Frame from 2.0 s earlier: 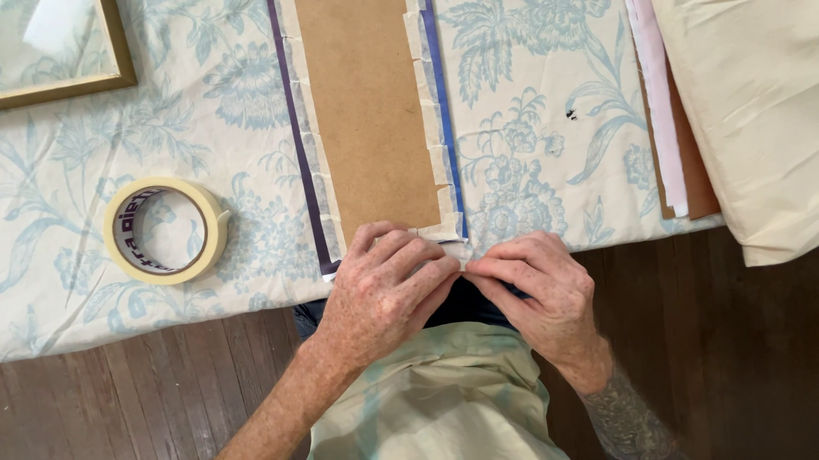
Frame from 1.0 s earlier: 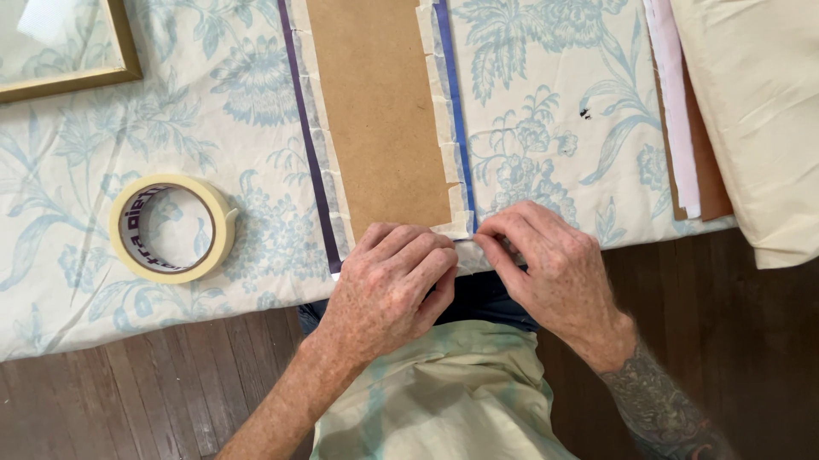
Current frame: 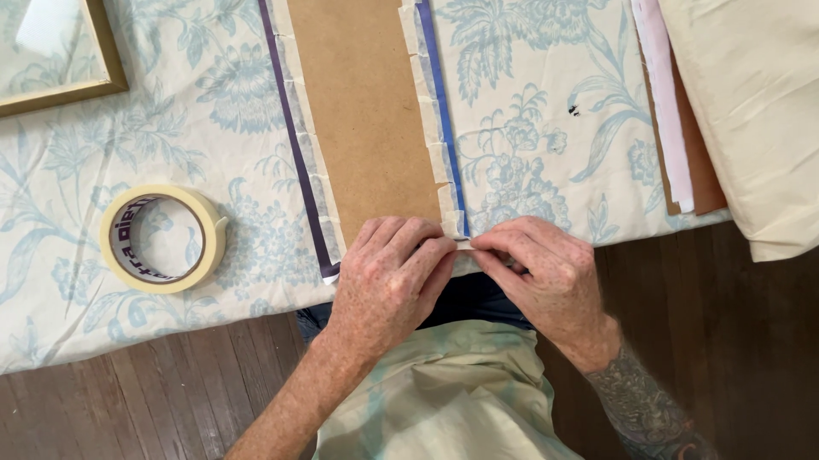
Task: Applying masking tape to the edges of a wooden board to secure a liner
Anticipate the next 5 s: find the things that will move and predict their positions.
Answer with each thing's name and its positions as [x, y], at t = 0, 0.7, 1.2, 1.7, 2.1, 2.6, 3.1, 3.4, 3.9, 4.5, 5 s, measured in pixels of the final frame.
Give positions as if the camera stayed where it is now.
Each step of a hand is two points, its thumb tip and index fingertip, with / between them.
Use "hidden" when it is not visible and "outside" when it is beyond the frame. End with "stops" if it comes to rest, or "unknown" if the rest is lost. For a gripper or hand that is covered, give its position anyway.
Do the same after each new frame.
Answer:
left hand: [456, 245]/[450, 248] [450, 236]/[447, 242] [452, 249]/[449, 230] [438, 242]/[450, 225] [448, 248]/[446, 231] [447, 231]/[435, 235] [441, 230]/[432, 232] [441, 227]/[430, 216] [444, 230]/[431, 220] [441, 228]/[431, 210] [437, 224]/[429, 213]
right hand: [469, 238]/[472, 244] [474, 234]/[468, 219] [472, 236]/[475, 238] [469, 240]/[474, 237] [470, 238]/[469, 228] [458, 243]/[470, 229] [452, 240]/[460, 221] [454, 238]/[468, 221] [452, 233]/[460, 217] [455, 233]/[459, 219] [459, 220]/[450, 205]

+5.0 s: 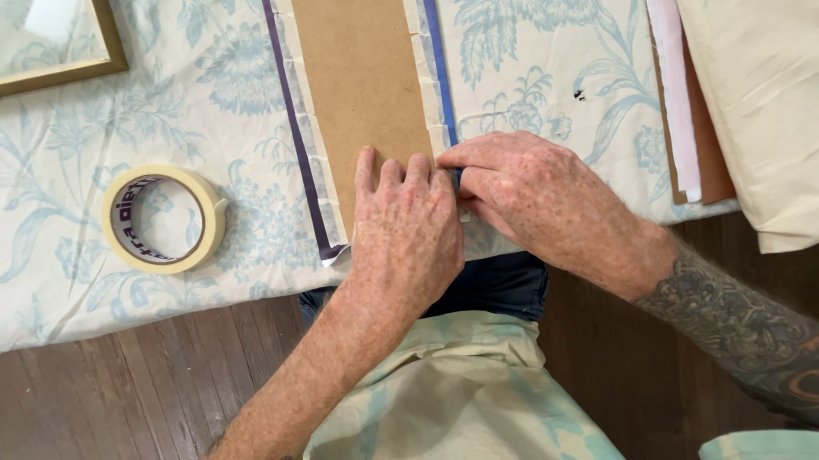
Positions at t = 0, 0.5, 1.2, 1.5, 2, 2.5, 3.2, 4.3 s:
left hand: [444, 206]/[436, 196] [434, 214]/[441, 206] [487, 248]/[443, 197] [489, 267]/[463, 214] [481, 273]/[457, 220] [477, 275]/[451, 217] [449, 254]/[444, 217] [419, 257]/[421, 237]
right hand: [466, 201]/[458, 185] [462, 203]/[462, 186] [465, 198]/[465, 182] [463, 199]/[466, 186] [495, 194]/[486, 206] [493, 190]/[479, 202] [483, 200]/[476, 195] [455, 195]/[462, 186]

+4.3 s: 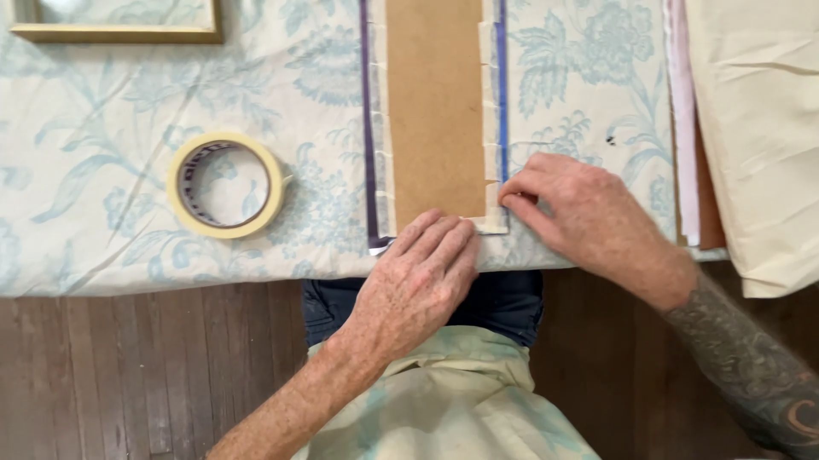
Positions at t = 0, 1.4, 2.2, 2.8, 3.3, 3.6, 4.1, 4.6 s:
roll of masking tape: [227, 184] [240, 208] [204, 174] [250, 179] stops
short strip of masking tape: hidden [316, 207] [372, 238] [408, 257] [407, 232] [409, 229] [415, 241] [415, 231]
left hand: [470, 253]/[473, 236] [296, 222]/[295, 195] [261, 185]/[261, 183] [393, 275]/[375, 231] [384, 235]/[392, 225] [384, 225]/[390, 222] [376, 243]/[395, 225] [409, 239]/[397, 235]
right hand: [502, 205]/[507, 199] [299, 222]/[290, 195] [257, 363]/[229, 371] [431, 267]/[434, 257] [429, 250]/[427, 246] [424, 234]/[432, 220] [422, 246]/[426, 232] [422, 236]/[434, 233]

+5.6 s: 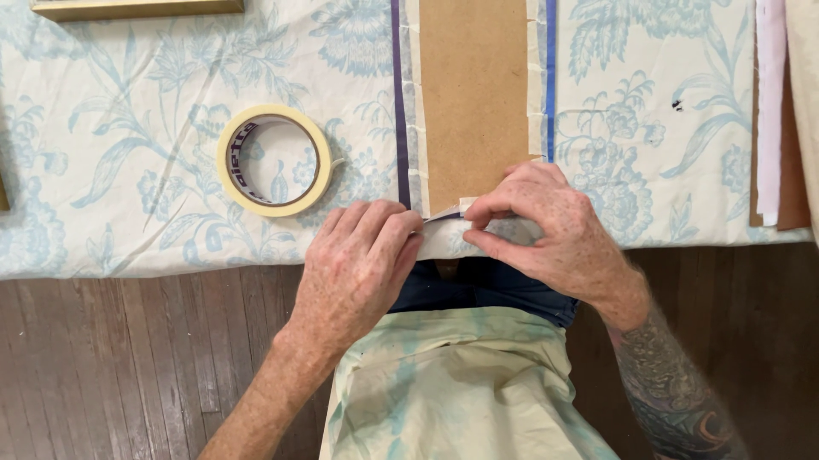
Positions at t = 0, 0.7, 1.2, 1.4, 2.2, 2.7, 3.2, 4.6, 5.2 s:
short strip of masking tape: [443, 230] [420, 223] [419, 225] [421, 223] [422, 225] [425, 223] [456, 227] [437, 216] [433, 217]
left hand: [414, 228]/[413, 223] [397, 218]/[402, 224] [400, 224]/[412, 220] [398, 222]/[415, 220] [403, 222]/[413, 219] [415, 221]/[419, 210] [423, 218]/[435, 205] [415, 215]/[427, 206] [416, 217]/[435, 198]
right hand: [463, 233]/[474, 219] [424, 216]/[425, 217] [423, 220]/[428, 224] [423, 223]/[429, 223] [424, 224]/[430, 224] [424, 222]/[434, 222] [483, 244]/[478, 214] [451, 220]/[461, 206] [444, 219]/[456, 212]

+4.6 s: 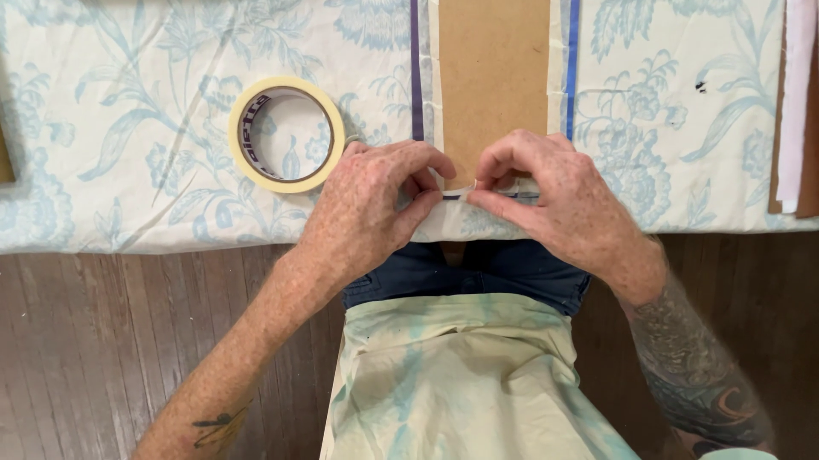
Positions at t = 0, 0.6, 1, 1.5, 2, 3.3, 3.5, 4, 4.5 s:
left hand: [434, 192]/[446, 182] [434, 194]/[454, 174] [432, 195]/[456, 156] [431, 197]/[459, 156] [430, 199]/[459, 156] [435, 205]/[459, 147] [435, 205]/[459, 147] [452, 207]/[446, 191] [434, 197]/[437, 189]
right hand: [471, 197]/[482, 182] [464, 196]/[477, 189] [469, 191]/[485, 170] [469, 191]/[486, 179] [464, 201]/[482, 182] [449, 205]/[463, 189] [466, 197]/[469, 177] [470, 204]/[475, 181] [480, 193]/[474, 177]

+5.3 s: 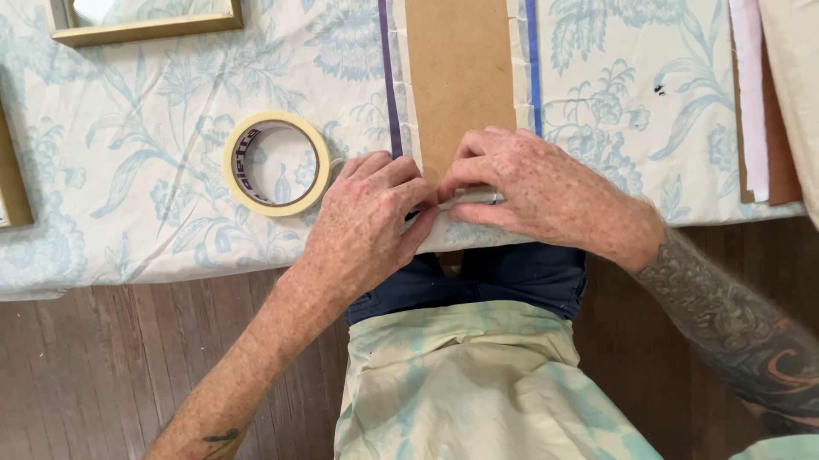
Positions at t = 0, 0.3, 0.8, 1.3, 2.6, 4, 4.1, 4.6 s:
short strip of masking tape: [449, 202] [439, 205] [436, 204] [434, 204] hidden [421, 200] stops
left hand: [434, 208]/[422, 207] [428, 204]/[418, 203] [419, 188]/[405, 200] [417, 192]/[405, 195] [423, 192]/[420, 184] [412, 151]/[411, 135] [372, 159]/[351, 137] [308, 200]/[300, 186]
right hand: [449, 214]/[447, 199] [444, 208]/[461, 201] [448, 200]/[459, 193] [443, 211]/[455, 198] [436, 204]/[471, 195] [424, 208]/[454, 183] [421, 205]/[460, 183] [366, 181]/[338, 128]

